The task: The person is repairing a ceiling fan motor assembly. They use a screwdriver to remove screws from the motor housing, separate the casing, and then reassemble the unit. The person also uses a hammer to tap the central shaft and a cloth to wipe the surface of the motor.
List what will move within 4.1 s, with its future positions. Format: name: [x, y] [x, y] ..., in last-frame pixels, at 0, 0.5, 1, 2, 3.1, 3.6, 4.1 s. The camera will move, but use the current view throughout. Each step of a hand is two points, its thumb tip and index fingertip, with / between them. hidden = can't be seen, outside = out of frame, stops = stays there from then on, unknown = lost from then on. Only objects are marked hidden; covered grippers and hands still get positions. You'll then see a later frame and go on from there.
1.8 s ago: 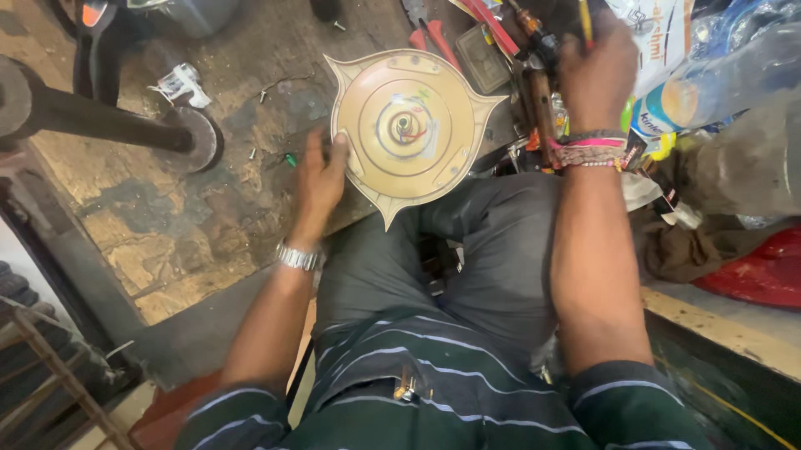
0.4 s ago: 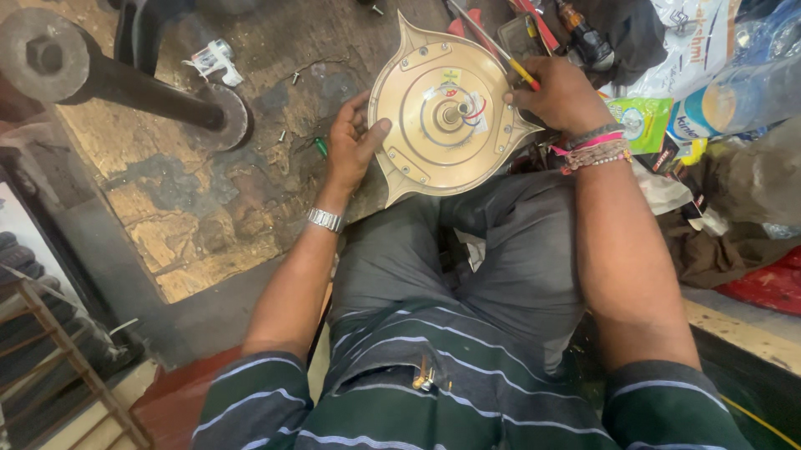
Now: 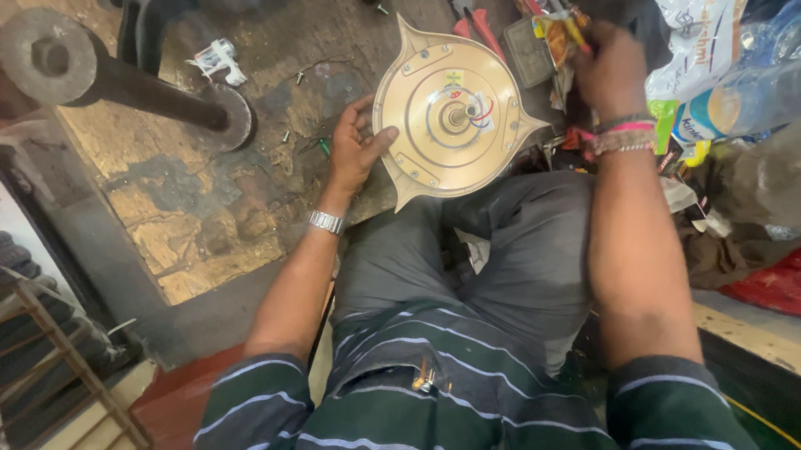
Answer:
left hand: [394, 131]/[376, 94] [416, 166]/[383, 122] [415, 166]/[385, 122] [403, 153]/[379, 119] stops
right hand: [576, 52]/[584, 33] [514, 123]/[519, 73] [504, 147]/[501, 80] [503, 154]/[503, 79] [463, 141]/[495, 61] [447, 135]/[486, 69] [448, 137]/[485, 61]

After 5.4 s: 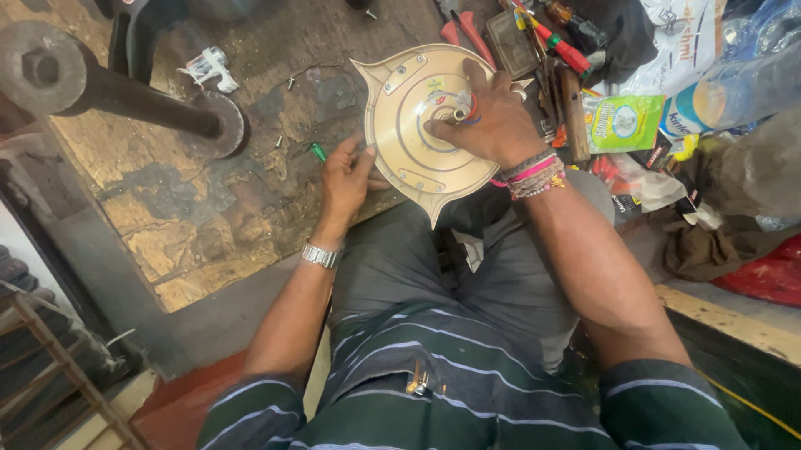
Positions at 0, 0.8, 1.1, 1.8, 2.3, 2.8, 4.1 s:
left hand: [372, 149]/[373, 131] [370, 149]/[369, 134] [375, 159]/[372, 142] [381, 170]/[379, 152] stops
right hand: [431, 132]/[472, 60] [427, 135]/[473, 55] [427, 135]/[472, 60] [432, 136]/[463, 67] [433, 135]/[463, 64] [431, 136]/[466, 65] [513, 86]/[520, 56]

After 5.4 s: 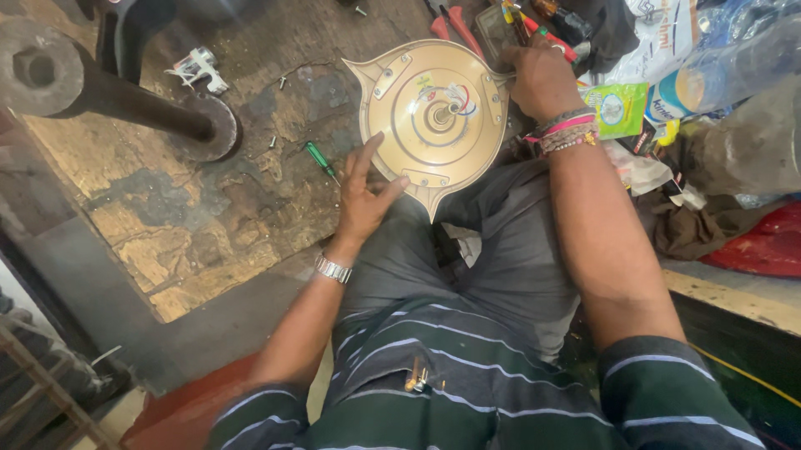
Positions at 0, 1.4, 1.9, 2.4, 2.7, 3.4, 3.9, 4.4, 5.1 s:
gold fan motor cover with shaft and wires: [437, 116] [438, 116] [436, 117] [432, 116] [434, 115] [435, 112] [428, 111] [421, 111] [422, 113]
left hand: [406, 181]/[381, 134] [418, 184]/[372, 135] [418, 185]/[371, 134] [371, 157]/[364, 143] [370, 152]/[372, 142] [379, 163]/[376, 150] [384, 175]/[380, 167] [383, 175]/[379, 168] [415, 189]/[408, 182]
right hand: [517, 82]/[505, 63] [517, 78]/[502, 66] [518, 76]/[503, 63] [511, 70]/[501, 59] [512, 63]/[502, 57] [510, 51]/[495, 42] [485, 60]/[469, 39] [427, 134]/[427, 70] [427, 134]/[426, 72]

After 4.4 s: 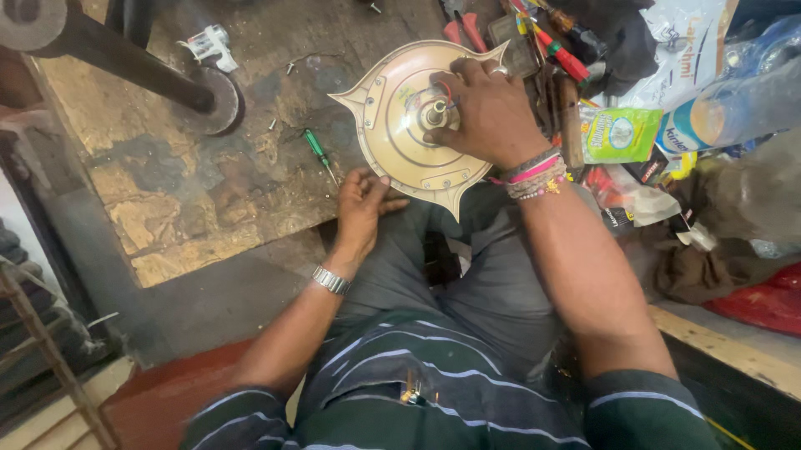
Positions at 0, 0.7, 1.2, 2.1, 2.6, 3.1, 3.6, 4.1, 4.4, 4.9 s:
left hand: [384, 177]/[381, 169] [414, 194]/[409, 187] [408, 193]/[403, 184] [395, 186]/[382, 163] [389, 184]/[360, 147] [400, 181]/[368, 147] [408, 185]/[366, 147] [407, 185]/[365, 148] [396, 182]/[364, 146] [379, 177]/[366, 149]
right hand: [431, 140]/[437, 77] [431, 140]/[435, 78] [471, 93]/[479, 57] [504, 97]/[506, 83] [506, 115]/[509, 86] stops

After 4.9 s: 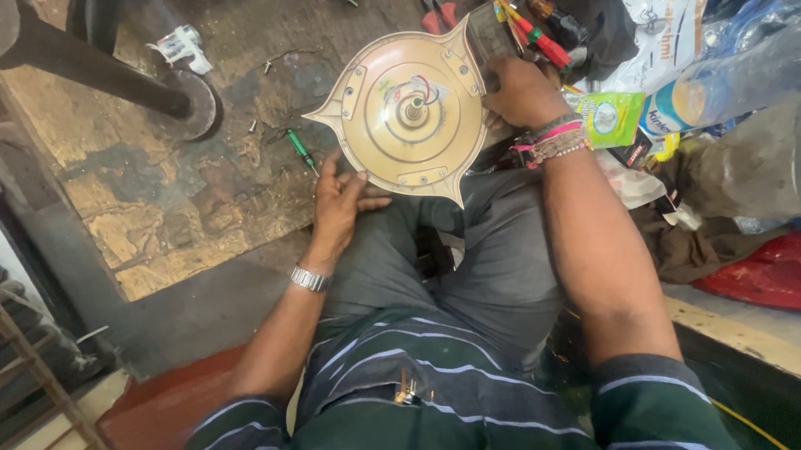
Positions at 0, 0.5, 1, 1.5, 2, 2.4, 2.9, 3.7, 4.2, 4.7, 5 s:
gold fan motor cover with shaft and wires: [412, 112] [412, 114] [411, 110] [422, 107] [424, 104] [435, 103] stops
three-pointed beige motor housing with grey rotor: [409, 115] [409, 116] [407, 113] [418, 109] [420, 108] stops
red-handled screwdriver with yellow neck: [538, 37] [538, 37] [538, 37] [538, 37] [540, 23] [603, 13] [382, 4] [240, 170] [273, 147] [268, 139] [223, 125]
dark-handled large screwdriver: [562, 24] [562, 24] [562, 24] [577, 18] [595, 11] [612, 4] [578, 36] [595, 108] [627, 121] [594, 87] [606, 79]
left hand: [363, 174]/[347, 145] [364, 174]/[350, 151] [394, 162]/[349, 113] [361, 137]/[326, 103] [350, 130]/[344, 111] [491, 90]/[475, 45] outside [280, 159]/[283, 148] [305, 141]/[314, 132] [302, 134]/[308, 132] [299, 131]/[304, 125]
right hand: [491, 98]/[488, 73] [487, 96]/[485, 68] [486, 97]/[486, 73] [553, 16]/[552, 1] [543, 31]/[567, 1] [562, 44]/[586, 8] [566, 25]/[558, 27] [547, 92]/[556, 87] [544, 118]/[547, 118] [519, 104]/[525, 99] [524, 87]/[532, 89]

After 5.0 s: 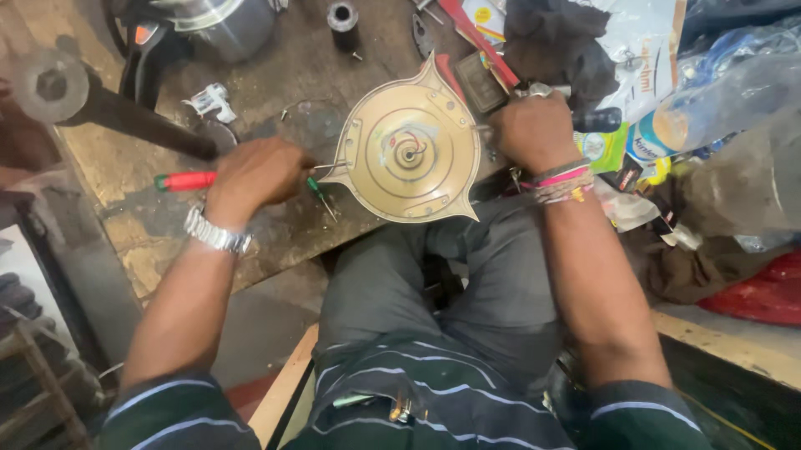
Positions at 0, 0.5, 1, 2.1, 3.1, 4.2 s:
gold fan motor cover with shaft and wires: [409, 153] [411, 153] [412, 153] [543, 27] [565, 50] [565, 50]
red-handled screwdriver with yellow neck: [232, 179] [255, 147] [326, 138] [255, 210] [314, 191] [313, 175]
dark-handled large screwdriver: [569, 122] [530, 109] [565, 87] [565, 108] [522, 106] [502, 105]
left hand: [299, 180]/[304, 175] [317, 155]/[313, 157] [357, 164]/[354, 162] [264, 198]/[267, 179] [315, 156]/[313, 150] [333, 178]/[320, 162]
right hand: [500, 133]/[507, 134] [493, 114]/[500, 128] [495, 106]/[502, 115] outside [485, 140]/[498, 149] [469, 140]/[467, 139]

